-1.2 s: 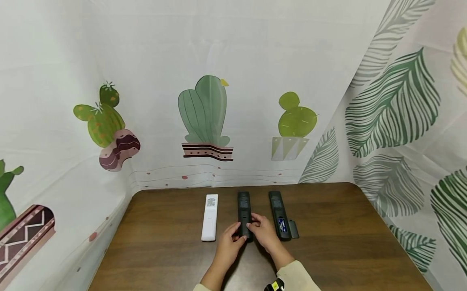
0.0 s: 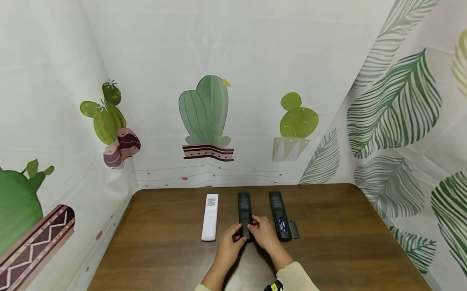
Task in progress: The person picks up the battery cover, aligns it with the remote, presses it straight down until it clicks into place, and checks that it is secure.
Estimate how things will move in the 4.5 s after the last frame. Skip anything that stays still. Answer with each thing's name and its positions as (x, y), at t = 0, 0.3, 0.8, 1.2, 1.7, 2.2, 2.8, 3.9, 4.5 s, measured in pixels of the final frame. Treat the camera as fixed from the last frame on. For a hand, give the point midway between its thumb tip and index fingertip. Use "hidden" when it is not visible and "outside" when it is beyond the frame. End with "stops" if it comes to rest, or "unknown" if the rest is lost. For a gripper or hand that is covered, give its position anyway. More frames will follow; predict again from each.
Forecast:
left hand: (245, 232) (246, 232) (244, 231) (243, 230) (245, 227) (250, 228) (254, 227) (262, 231) (269, 233)
right hand: (252, 222) (252, 223) (252, 222) (252, 222) (256, 218) (263, 217) (272, 215) (289, 219) (296, 222)

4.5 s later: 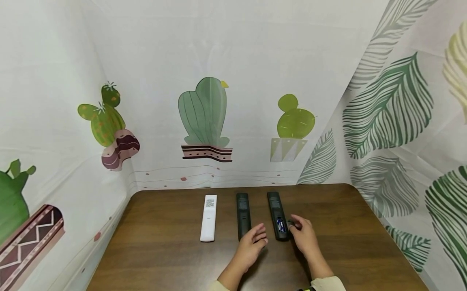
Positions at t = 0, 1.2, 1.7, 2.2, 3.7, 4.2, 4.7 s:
left hand: (267, 233) (276, 234) (279, 235) (277, 232) (280, 229) stops

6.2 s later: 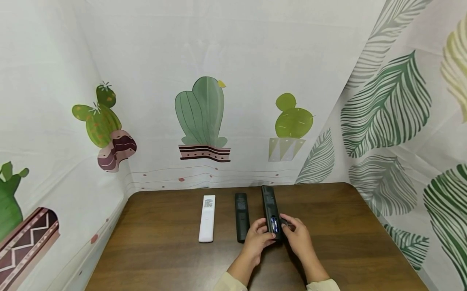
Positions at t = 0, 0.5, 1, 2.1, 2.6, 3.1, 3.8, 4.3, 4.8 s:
black remote control: (272, 213) (268, 213) (264, 212) (255, 210) stops
black battery cover: (286, 224) (282, 222) (278, 223) (270, 226) (267, 222) (259, 221) (256, 222) stops
left hand: (273, 229) (269, 228) (265, 229) (255, 227) stops
right hand: (284, 220) (281, 220) (277, 221) (271, 218) (268, 215) (261, 214) (257, 216) stops

